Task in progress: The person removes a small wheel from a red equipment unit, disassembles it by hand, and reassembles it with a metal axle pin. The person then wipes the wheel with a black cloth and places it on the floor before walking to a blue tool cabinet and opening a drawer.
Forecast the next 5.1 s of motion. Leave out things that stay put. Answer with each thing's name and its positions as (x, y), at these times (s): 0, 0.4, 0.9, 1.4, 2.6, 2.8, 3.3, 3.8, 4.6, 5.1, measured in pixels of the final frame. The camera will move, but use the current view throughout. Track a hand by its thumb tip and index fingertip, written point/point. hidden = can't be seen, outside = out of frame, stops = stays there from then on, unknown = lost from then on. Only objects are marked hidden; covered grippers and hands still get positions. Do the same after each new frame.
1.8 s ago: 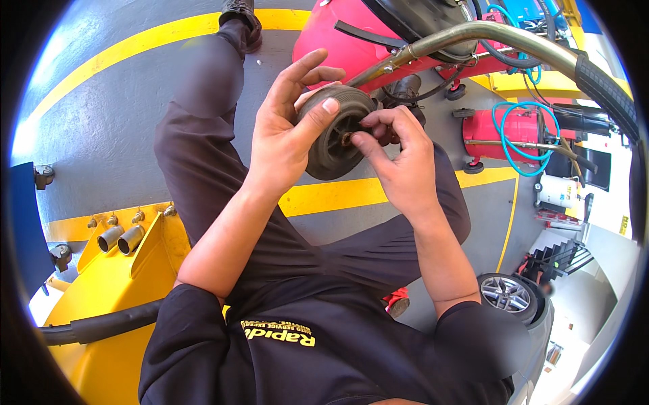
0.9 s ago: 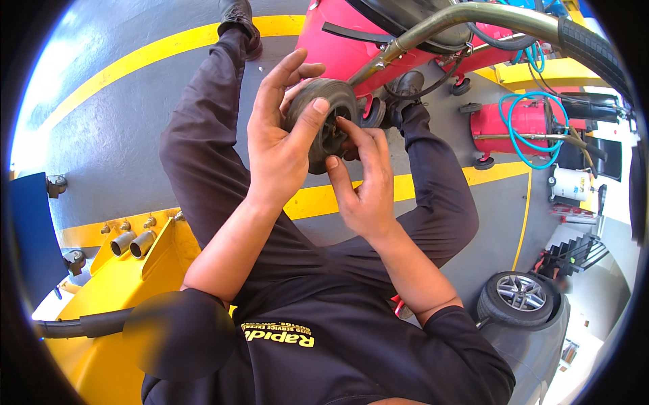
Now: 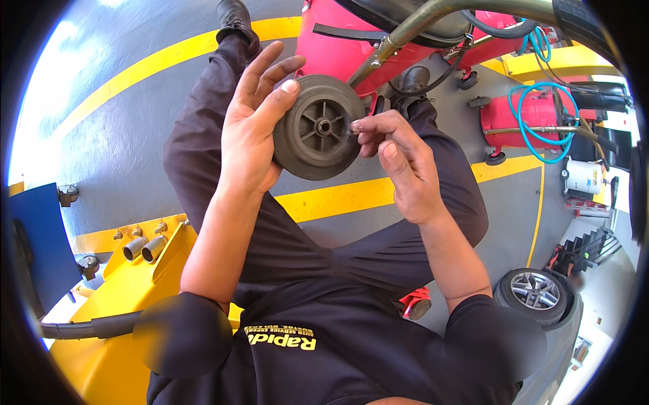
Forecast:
small black rubber wheel: (319, 128) (307, 125) (316, 135) (282, 132) (301, 127) (301, 128) (298, 129) (306, 129) (286, 116) (296, 129)
left hand: (293, 83)/(282, 49) (247, 79)/(253, 40) (274, 109)/(322, 100) (213, 120)/(304, 95) (212, 151)/(303, 84) (213, 154)/(302, 84) (213, 132)/(295, 89) (259, 162)/(300, 89) (204, 116)/(295, 71) (231, 104)/(299, 91)
right hand: (380, 149)/(357, 129) (445, 116)/(405, 88) (429, 119)/(401, 79) (387, 189)/(370, 129) (312, 194)/(337, 131) (318, 195)/(334, 135) (391, 156)/(346, 141) (335, 184)/(337, 145) (362, 179)/(346, 133) (348, 165)/(333, 128)

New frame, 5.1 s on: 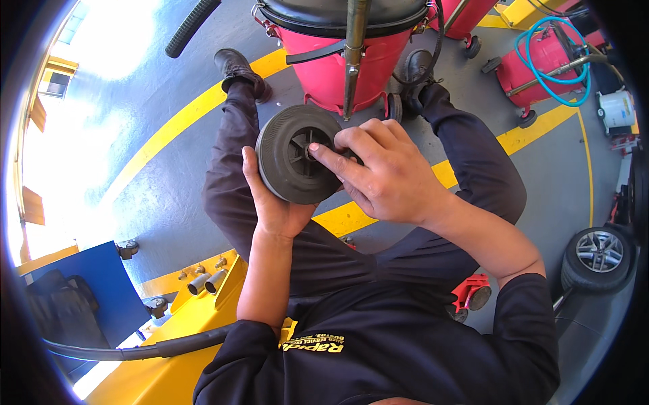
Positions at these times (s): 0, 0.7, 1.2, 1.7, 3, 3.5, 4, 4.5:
small black rubber wheel: (299, 155) (300, 151) (357, 172) (272, 156) (258, 159) (274, 161) (301, 163) (300, 157)
short dark metal sleeve: hidden hidden hidden hidden hidden (253, 165) (280, 166) (273, 164)
long metal axle pin: hidden hidden hidden (346, 137) (280, 155) hidden hidden hidden
left hand: (237, 151)/(293, 121) (307, 201)/(282, 114) (365, 206)/(321, 140) (241, 161)/(273, 130) (208, 174)/(263, 129) (282, 206)/(226, 130) (336, 220)/(240, 121) (336, 210)/(258, 123)
right hand: (348, 175)/(319, 148) (382, 162)/(339, 128) (391, 154)/(382, 129) (343, 141)/(343, 133) (303, 160)/(295, 150) (312, 153)/(311, 143) (331, 155)/(333, 130) (338, 153)/(337, 133)

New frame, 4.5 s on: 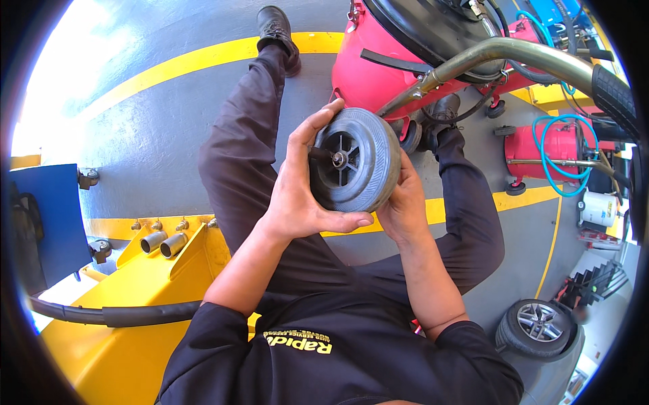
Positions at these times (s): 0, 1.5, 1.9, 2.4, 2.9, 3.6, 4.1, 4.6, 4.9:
small black rubber wheel: (354, 160) (360, 164) (334, 144) (334, 149) (363, 188) (363, 182) (370, 187) (362, 191) (366, 191)
short dark metal sleeve: (320, 155) (327, 154) (303, 136) (309, 141) (338, 151) (379, 165) (367, 186) (359, 185) (360, 185)
left hand: (367, 225)/(321, 103) (368, 218)/(327, 100) (337, 182)/(302, 89) (345, 190)/(310, 99) (370, 223)/(352, 130) (368, 226)/(365, 139) (367, 228)/(377, 143) (360, 222)/(372, 143) (362, 224)/(375, 141)
right hand: (379, 167)/(378, 145) (413, 167)/(404, 147) (358, 182)/(364, 165) (365, 164)/(370, 154) (351, 172)/(354, 159) (381, 177)/(384, 158) (374, 196)/(373, 180) (363, 192)/(363, 175) (368, 190)/(370, 174)

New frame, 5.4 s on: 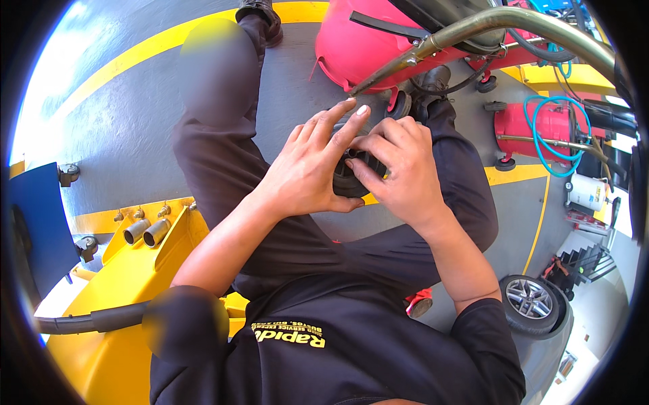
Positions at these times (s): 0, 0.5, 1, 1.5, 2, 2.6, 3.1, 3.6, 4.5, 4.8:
small black rubber wheel: (355, 164) (349, 164) (353, 165) (352, 168) (352, 162) (316, 119) (316, 118) (315, 116) (310, 117) (310, 111)
short dark metal sleeve: (351, 155) hidden hidden hidden hidden (319, 131) (315, 126) (317, 125) (317, 119) (317, 117)
left hand: (348, 196)/(362, 108) (345, 197)/(363, 112) (355, 196)/(367, 109) (350, 202)/(353, 106) (347, 192)/(339, 107) (238, 104)/(309, 88) (253, 100)/(307, 91) (253, 100)/(309, 93) (256, 109)/(302, 97) (254, 102)/(302, 90)
right hand: (357, 164)/(361, 150) (360, 165)/(357, 150) (368, 174)/(352, 158) (369, 173)/(355, 162) (401, 137)/(387, 111) (372, 167)/(372, 130) (346, 168)/(347, 132) (342, 169)/(339, 131) (327, 167)/(325, 126) (337, 157)/(333, 123)

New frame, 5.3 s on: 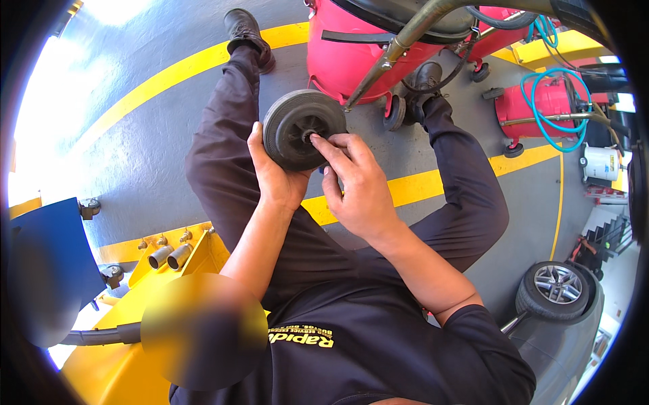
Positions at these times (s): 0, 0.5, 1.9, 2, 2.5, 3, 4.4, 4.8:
short dark metal sleeve: (308, 136) (317, 131) hidden hidden hidden (317, 124) (316, 128) (326, 131)
left hand: (252, 127)/(296, 112) (262, 128)/(305, 111) (258, 130)/(295, 113) (257, 129)/(295, 113) (267, 125)/(304, 112) (262, 123)/(306, 106) (252, 123)/(308, 104) (266, 134)/(303, 107)
right hand: (329, 173)/(317, 140) (332, 169)/(322, 135) (322, 165)/(313, 132) (322, 165)/(313, 131) (331, 161)/(321, 129) (338, 161)/(328, 130) (352, 160)/(335, 129) (339, 167)/(320, 130)

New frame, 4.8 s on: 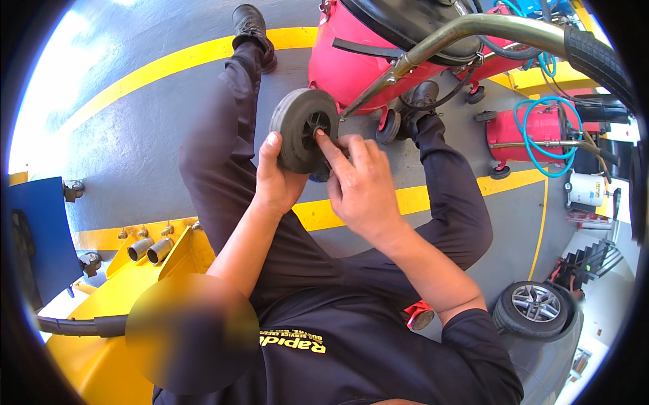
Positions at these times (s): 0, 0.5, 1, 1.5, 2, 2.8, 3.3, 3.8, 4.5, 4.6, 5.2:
small black rubber wheel: (304, 132) (355, 144) (371, 147) (379, 150) (389, 146) (371, 156) (319, 131) (346, 114) (377, 115) (378, 114) (368, 117)
short dark metal sleeve: (327, 138) (341, 145) (353, 149) (350, 154) (345, 153) (296, 85) (280, 86) (288, 113) (299, 134) (305, 137) (345, 135)
left hand: (268, 134)/(306, 111) (373, 196)/(334, 103) (346, 166)/(344, 142) (339, 164)/(339, 148) (333, 163)/(323, 146) (277, 94)/(308, 88) (266, 95)/(299, 87) (276, 128)/(268, 115) (287, 147)/(280, 130) (298, 152)/(286, 134) (328, 149)/(314, 139)
right hand: (335, 175)/(322, 136) (391, 157)/(356, 136) (401, 173)/(371, 133) (381, 200)/(387, 139) (422, 188)/(393, 122) (419, 201)/(380, 132) (344, 131)/(337, 128) (417, 103)/(359, 85) (463, 129)/(401, 83) (464, 128)/(403, 82) (428, 136)/(388, 96)

